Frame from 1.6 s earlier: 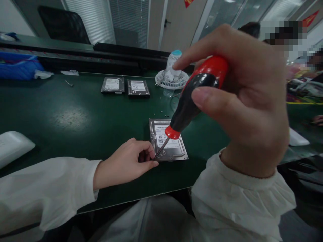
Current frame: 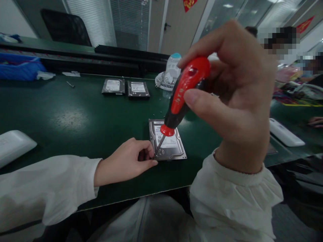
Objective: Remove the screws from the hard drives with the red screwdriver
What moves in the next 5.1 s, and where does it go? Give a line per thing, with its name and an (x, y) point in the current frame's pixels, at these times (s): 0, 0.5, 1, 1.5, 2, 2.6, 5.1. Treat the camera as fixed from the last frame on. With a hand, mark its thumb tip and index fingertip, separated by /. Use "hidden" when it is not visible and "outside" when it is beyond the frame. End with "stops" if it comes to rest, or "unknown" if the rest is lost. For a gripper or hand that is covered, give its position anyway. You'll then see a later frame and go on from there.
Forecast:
red and black screwdriver: (180, 102) (184, 107) (189, 105) (180, 103) (181, 106) (185, 105) (185, 109)
right hand: (181, 93)/(182, 79) (187, 79)/(174, 80) (194, 83)/(168, 65) (189, 90)/(172, 75) (179, 85)/(172, 74) (191, 79)/(172, 67) (185, 95)/(182, 81)

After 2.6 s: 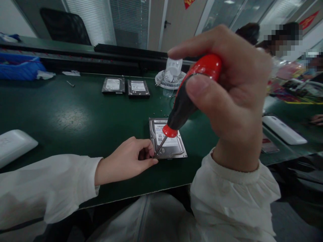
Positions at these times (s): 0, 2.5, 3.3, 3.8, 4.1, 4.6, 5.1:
right hand: (191, 75)/(171, 64) (185, 91)/(182, 78) (185, 89)/(177, 53) (171, 92)/(185, 66) (194, 85)/(169, 55) (187, 82)/(174, 71) (202, 82)/(173, 63)

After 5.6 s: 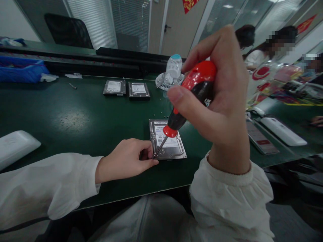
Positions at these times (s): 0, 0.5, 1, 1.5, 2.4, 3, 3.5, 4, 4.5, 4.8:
red and black screwdriver: (183, 108) (176, 103) (182, 107) (188, 109) (181, 105) (183, 108) (183, 106) (186, 111) (188, 108) (186, 108)
right hand: (174, 96)/(180, 75) (173, 101)/(179, 71) (182, 88)/(181, 83) (200, 85)/(169, 57) (189, 93)/(170, 77) (184, 92)/(175, 55) (190, 94)/(168, 63) (192, 92)/(173, 56) (192, 88)/(186, 68) (185, 80)/(196, 76)

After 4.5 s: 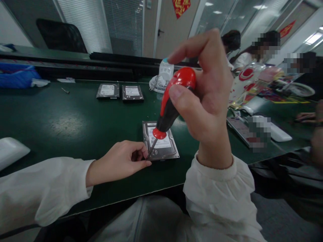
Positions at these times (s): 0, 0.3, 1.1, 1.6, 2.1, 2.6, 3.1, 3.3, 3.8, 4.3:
red and black screwdriver: (169, 108) (167, 108) (164, 104) (165, 105) (170, 108) (163, 104) (162, 104) (160, 106) (161, 102) (162, 103)
right hand: (170, 89)/(164, 72) (162, 82)/(174, 79) (173, 91)/(153, 68) (173, 83)/(153, 66) (171, 86)/(153, 63) (172, 87)/(163, 71) (179, 86)/(158, 53) (158, 93)/(154, 57) (172, 88)/(154, 51) (174, 86)/(164, 43)

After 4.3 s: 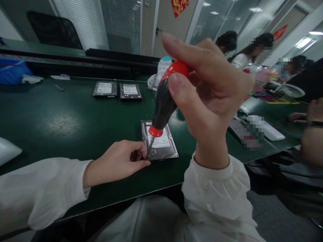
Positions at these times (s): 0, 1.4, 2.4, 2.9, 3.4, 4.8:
red and black screwdriver: (164, 102) (164, 102) (167, 105) (172, 106) hidden (162, 104)
right hand: (177, 84)/(168, 38) (176, 86)/(168, 40) (164, 89)/(147, 36) (191, 88)/(164, 31) unknown

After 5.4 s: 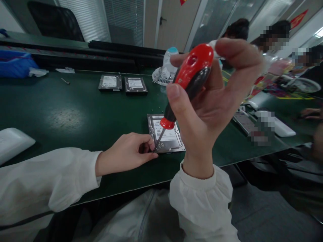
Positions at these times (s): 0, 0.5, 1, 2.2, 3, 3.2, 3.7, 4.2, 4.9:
red and black screwdriver: (180, 93) (181, 89) (184, 89) (182, 86) (185, 88) (183, 87) (188, 89) (190, 88) (183, 88)
right hand: (171, 96)/(218, 53) (178, 93)/(199, 54) (169, 100)/(211, 54) (174, 96)/(202, 50) (181, 100)/(197, 66) (178, 101)/(199, 60) (177, 103)/(206, 66) (182, 99)/(210, 64) (184, 101)/(202, 62)

